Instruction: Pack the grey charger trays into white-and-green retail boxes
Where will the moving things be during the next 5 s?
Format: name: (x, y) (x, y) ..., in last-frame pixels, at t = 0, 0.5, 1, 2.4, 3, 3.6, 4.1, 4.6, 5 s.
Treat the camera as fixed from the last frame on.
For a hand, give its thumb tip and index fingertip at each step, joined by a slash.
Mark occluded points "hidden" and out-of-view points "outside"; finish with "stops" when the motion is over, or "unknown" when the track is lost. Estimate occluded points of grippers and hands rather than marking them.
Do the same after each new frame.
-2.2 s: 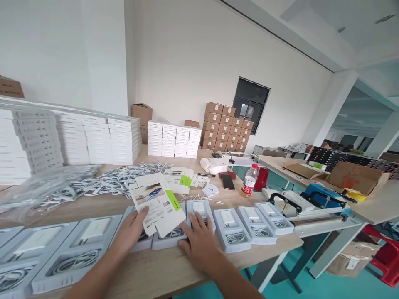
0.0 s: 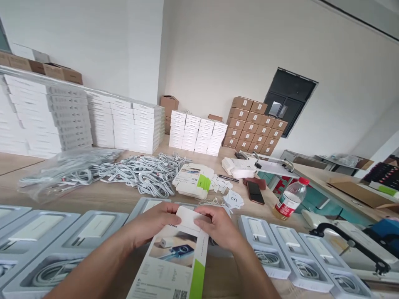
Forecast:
white-and-green retail box: (173, 259) (178, 256) (175, 255) (180, 253) (188, 260) (181, 262) (169, 261) stops
small white hang tab: hidden hidden hidden hidden hidden hidden (204, 195) (187, 214) (186, 215)
left hand: (184, 222)/(190, 217) (185, 226)/(189, 219) (183, 226)/(189, 221) (183, 228)/(191, 219) (188, 249)/(205, 221) (185, 247)/(202, 235) (186, 212)/(186, 230) (187, 216)/(177, 227) (184, 216)/(169, 221)
right hand: (198, 221)/(194, 218) (197, 228)/(200, 226) (201, 213)/(196, 223) (196, 220)/(199, 220) (210, 191)/(213, 189) (212, 193)/(216, 192) (208, 188)/(205, 183) (195, 208)/(195, 208) (194, 214)/(194, 211)

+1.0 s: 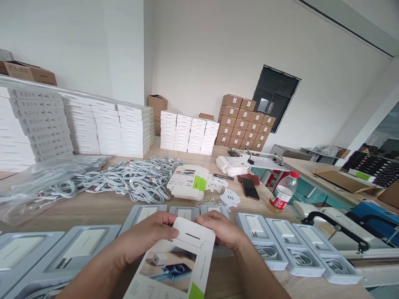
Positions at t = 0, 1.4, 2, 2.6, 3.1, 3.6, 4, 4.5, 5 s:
white-and-green retail box: (173, 266) (178, 263) (187, 269) (180, 272) (167, 274) (167, 276) (166, 276) (169, 268) (170, 263)
small white hang tab: hidden hidden hidden hidden (200, 198) (183, 220) stops
left hand: (180, 234)/(186, 228) (180, 236)/(188, 226) (186, 257)/(202, 225) (184, 256)/(200, 241) (182, 219)/(184, 238) (183, 223)/(174, 235) (180, 223)/(165, 231) stops
right hand: (197, 217)/(193, 229) (193, 225)/(196, 224) (206, 193)/(208, 190) (208, 194)/(211, 192) (203, 191)/(200, 186) (191, 214)/(191, 213) (191, 220)/(190, 217) stops

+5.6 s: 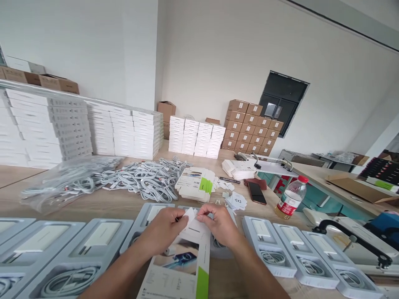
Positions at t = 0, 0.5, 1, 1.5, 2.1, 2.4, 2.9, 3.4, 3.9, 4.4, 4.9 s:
white-and-green retail box: (180, 264) (180, 265) (183, 264) (187, 257) (192, 256) (190, 257) (190, 249) (189, 249) (187, 251) (182, 250) (182, 251)
small white hang tab: (191, 216) (190, 210) (194, 206) (190, 209) (190, 209) (190, 209) (189, 209) (191, 212) (188, 213) (190, 213) hidden
left hand: (188, 215)/(174, 222) (189, 211)/(179, 225) (192, 210)/(190, 222) (183, 210)/(184, 197) (186, 208)/(187, 198) (189, 208)/(191, 204) (189, 213)/(188, 205) (190, 217)/(192, 206) (188, 221)/(191, 208) (186, 216)/(190, 207) (187, 215)/(186, 204)
right hand: (199, 215)/(197, 218) (224, 198)/(220, 194) (196, 207)/(196, 209) (205, 211)/(198, 213) (204, 209)/(197, 213) (203, 209)/(196, 214) (200, 210)/(195, 208) (203, 210)/(197, 209) (202, 212)/(195, 210) (201, 214)/(197, 206) (199, 214)/(197, 205)

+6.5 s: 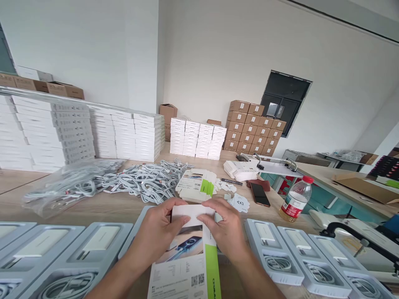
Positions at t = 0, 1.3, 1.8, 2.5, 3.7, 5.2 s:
white-and-green retail box: (186, 257) (191, 257) (193, 247) (196, 249) (192, 231) (183, 252)
left hand: (189, 215)/(188, 210) (188, 209)/(185, 213) (177, 205)/(216, 223) (193, 212)/(211, 221) (178, 198)/(176, 188) (191, 211)/(194, 216)
right hand: (201, 215)/(201, 206) (209, 202)/(205, 208) (218, 197)/(219, 189) (211, 203)/(214, 221) (209, 205)/(210, 185) (212, 203)/(211, 210)

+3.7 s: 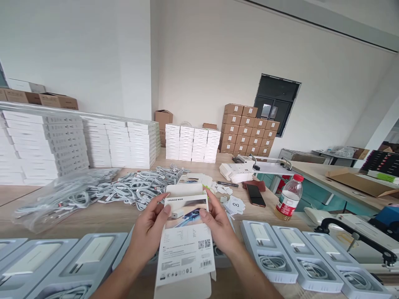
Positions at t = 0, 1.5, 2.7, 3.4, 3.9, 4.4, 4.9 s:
white-and-green retail box: (185, 237) (176, 259) (176, 247) (167, 253) (173, 262) (183, 209) (182, 192)
left hand: (171, 205)/(170, 195) (184, 217)/(187, 222) (177, 205)/(179, 205) (176, 208)/(178, 207) (181, 220)/(184, 219) (160, 191)/(156, 194) (161, 197)/(162, 194)
right hand: (201, 210)/(203, 190) (204, 208)/(205, 215) (201, 209)/(194, 214) (196, 216)/(186, 214) (194, 222)/(194, 227) (218, 201)/(215, 201) (230, 209)/(230, 210)

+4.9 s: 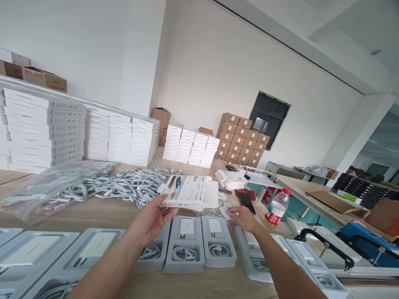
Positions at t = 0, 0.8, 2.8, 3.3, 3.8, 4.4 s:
white-and-green retail box: (188, 194) (187, 199) (198, 204) (190, 194) (201, 228) (186, 242)
grey charger tray: (218, 241) (218, 241) (232, 196) hidden hidden hidden
small white hang tab: hidden hidden hidden (167, 205) (198, 270) hidden
small white paper leaflet: (228, 213) (217, 199) (234, 192) hidden hidden hidden
left hand: (168, 196)/(170, 193) (173, 203)/(176, 205) (188, 209)/(186, 200) (185, 205)/(181, 192) (188, 204)/(184, 192) (187, 207)/(187, 196)
right hand: (228, 214)/(227, 215) (229, 201)/(228, 202) (234, 200)/(241, 188) (214, 186)/(222, 176) (220, 204)/(223, 189) (217, 202)/(209, 209)

